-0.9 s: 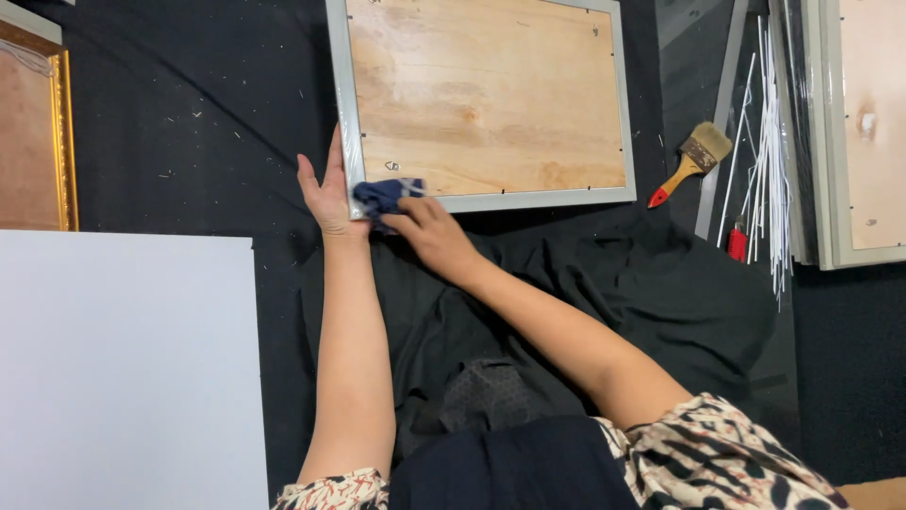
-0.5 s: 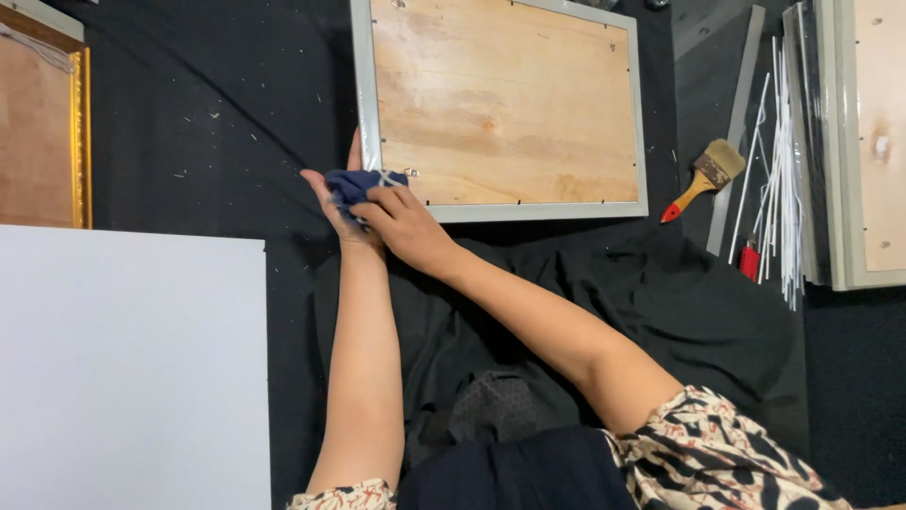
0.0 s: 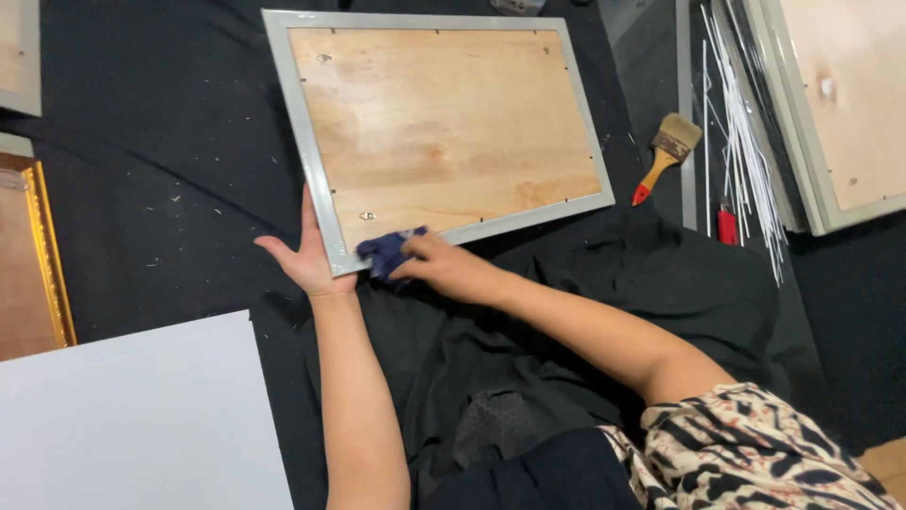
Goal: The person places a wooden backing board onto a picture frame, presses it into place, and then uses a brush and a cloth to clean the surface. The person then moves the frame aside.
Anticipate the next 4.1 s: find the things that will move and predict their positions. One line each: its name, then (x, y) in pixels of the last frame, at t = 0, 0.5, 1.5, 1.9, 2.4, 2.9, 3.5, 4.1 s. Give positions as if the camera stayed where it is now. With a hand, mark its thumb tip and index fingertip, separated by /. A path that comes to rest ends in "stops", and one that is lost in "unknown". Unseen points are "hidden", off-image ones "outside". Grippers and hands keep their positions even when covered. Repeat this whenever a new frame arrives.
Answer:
gray picture frame with wooden backing: (446, 130) (463, 139) (492, 146) (603, 161) (775, 148) (888, 86) (894, 67) (899, 72)
dark blue cloth: (388, 252) (622, 215) stops
left hand: (257, 241)/(310, 182) (283, 215)/(311, 176) (341, 224)/(335, 229) (431, 219)/(429, 217) (559, 136)/(555, 142) outside outside (593, 181)/(609, 137)
right hand: (413, 266)/(398, 266) (629, 170)/(630, 161) (640, 130)/(630, 158) (764, 178)/(748, 195) (901, 276)/(873, 285) (896, 235)/(870, 240) (896, 195)/(876, 205) (894, 199)/outside

